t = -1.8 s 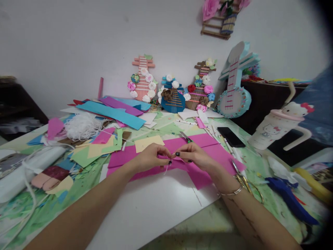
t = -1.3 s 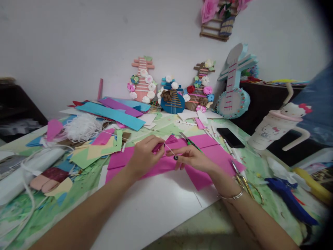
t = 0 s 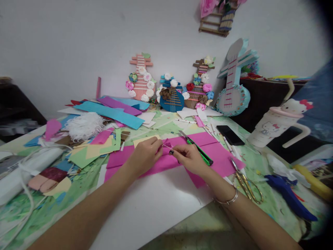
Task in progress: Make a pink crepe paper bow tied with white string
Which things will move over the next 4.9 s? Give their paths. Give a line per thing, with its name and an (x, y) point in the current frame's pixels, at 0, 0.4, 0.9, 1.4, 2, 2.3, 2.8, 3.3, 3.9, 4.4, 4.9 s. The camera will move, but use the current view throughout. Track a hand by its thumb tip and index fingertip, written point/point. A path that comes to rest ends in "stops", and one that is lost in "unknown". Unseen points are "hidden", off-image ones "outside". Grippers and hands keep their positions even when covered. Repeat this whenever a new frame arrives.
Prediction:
pleated pink crepe paper bow: (172, 153) (170, 154) (176, 159) (174, 162) (170, 159) stops
white string: (167, 147) (167, 150) (176, 155) (173, 160) (170, 158) (169, 158) (168, 162) (168, 163) (167, 160) (165, 158) (167, 155)
left hand: (162, 148)/(163, 149) (165, 142)/(167, 140) (173, 161)/(177, 158) (173, 167)/(177, 164) (170, 161)/(172, 155) (168, 161)/(173, 150) (167, 161)/(170, 162) (167, 157)/(168, 161) (167, 160)/(169, 158) (166, 160)/(167, 159) (165, 156)/(164, 155)
right hand: (172, 151)/(174, 161) (174, 158)/(161, 157) (173, 153)/(170, 148) (173, 151)/(168, 148) (172, 160)/(166, 148) (170, 163)/(166, 144) (171, 164)/(169, 143) (171, 166)/(166, 148) (170, 162)/(167, 157) (168, 162)/(167, 160) (167, 163)/(168, 158)

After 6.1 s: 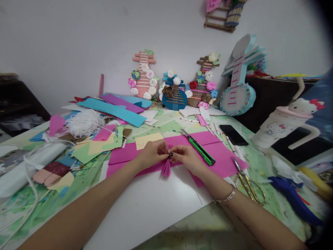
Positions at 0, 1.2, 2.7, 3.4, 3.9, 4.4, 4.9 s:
white string: (169, 152) (174, 157) (170, 153) (172, 151) (169, 150) stops
left hand: (169, 156)/(168, 153) (160, 158)/(169, 147) (172, 157)/(173, 148) (169, 154)/(171, 154) (169, 152)/(168, 152) stops
right hand: (169, 155)/(169, 153) (176, 166)/(175, 161) (170, 153)/(175, 148) (171, 156)/(173, 149) (172, 155)/(172, 152) stops

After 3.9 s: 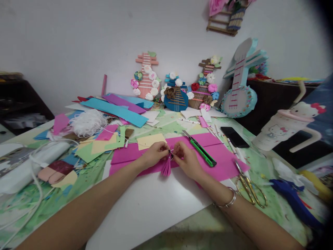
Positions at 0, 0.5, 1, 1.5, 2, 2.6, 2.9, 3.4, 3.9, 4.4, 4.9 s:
pleated pink crepe paper bow: (169, 158) (172, 157) (171, 157) (171, 157) (171, 154) (173, 154) (173, 153) (172, 155) stops
left hand: (171, 152)/(170, 153) (169, 152)/(172, 152) (169, 153)/(170, 153) (172, 153)/(170, 154) (168, 151)/(168, 150) (168, 154)/(168, 151) (168, 153)/(169, 149) (169, 155)/(169, 153) (167, 157)/(168, 153) (163, 154)/(165, 153) (172, 156)/(169, 154)
right hand: (174, 156)/(174, 152) (176, 154)/(173, 152) (176, 155)/(172, 154) (173, 155)/(172, 155) (174, 152)/(176, 151) (178, 152)/(179, 152) (180, 152)/(183, 152) (180, 152)/(182, 153) (178, 155)/(181, 156) (179, 156)/(180, 155) (176, 153)/(175, 156)

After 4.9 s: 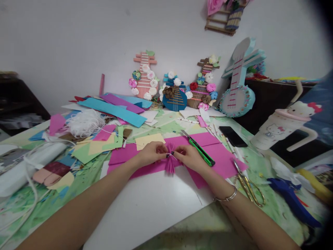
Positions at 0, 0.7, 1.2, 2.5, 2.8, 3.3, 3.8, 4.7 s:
pleated pink crepe paper bow: (170, 156) (170, 156) (170, 156) (168, 165) (169, 163) (168, 166) (169, 162) (168, 164)
left hand: (170, 156)/(167, 154) (167, 155)/(166, 156) (167, 154)/(165, 156) (171, 149)/(169, 152) (174, 154)/(171, 156) (171, 152)/(170, 153) (168, 154)/(168, 154) (169, 155)/(169, 158)
right hand: (174, 153)/(174, 156) (174, 155)/(176, 159) (172, 154)/(175, 156) (169, 158)/(169, 155) (170, 156)/(171, 154) (169, 160)/(167, 158) (171, 153)/(172, 151) (172, 155)/(173, 152)

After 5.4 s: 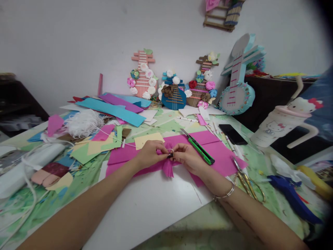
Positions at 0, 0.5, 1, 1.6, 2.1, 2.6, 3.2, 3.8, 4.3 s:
pleated pink crepe paper bow: (168, 159) (169, 159) (170, 159) (171, 156) (171, 157) (169, 153) (168, 156) (173, 151) (174, 146)
left hand: (169, 155)/(170, 156) (166, 156)/(168, 157) (165, 156)/(168, 157) (169, 153)/(169, 152) (170, 153)/(171, 154) (165, 152)/(165, 153) (161, 153)/(158, 154) (164, 150)/(157, 148) (159, 141)/(157, 142)
right hand: (172, 157)/(173, 152) (169, 155)/(172, 154) (170, 155)/(169, 149) (174, 152)/(171, 151) (174, 152)/(171, 152) (178, 151)/(175, 152) (179, 157)/(174, 157) (176, 147)/(175, 144) (180, 150)/(178, 142)

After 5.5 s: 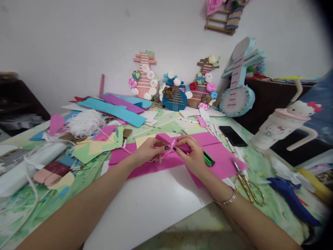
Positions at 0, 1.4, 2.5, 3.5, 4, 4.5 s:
pleated pink crepe paper bow: (173, 144) (167, 144) (164, 151) stops
white string: (172, 147) (161, 159) (164, 149) (160, 154) stops
gold-handled scissors: (244, 180) (244, 180) (244, 180) (208, 158) (188, 145) (179, 152)
left hand: (172, 148)/(171, 150) (169, 145)/(166, 149) (164, 145)/(161, 151) (164, 148)/(162, 153) (161, 145)/(160, 149) (162, 145)/(160, 147)
right hand: (178, 147)/(177, 147) (170, 154)/(174, 148) (194, 140)/(191, 138) unknown

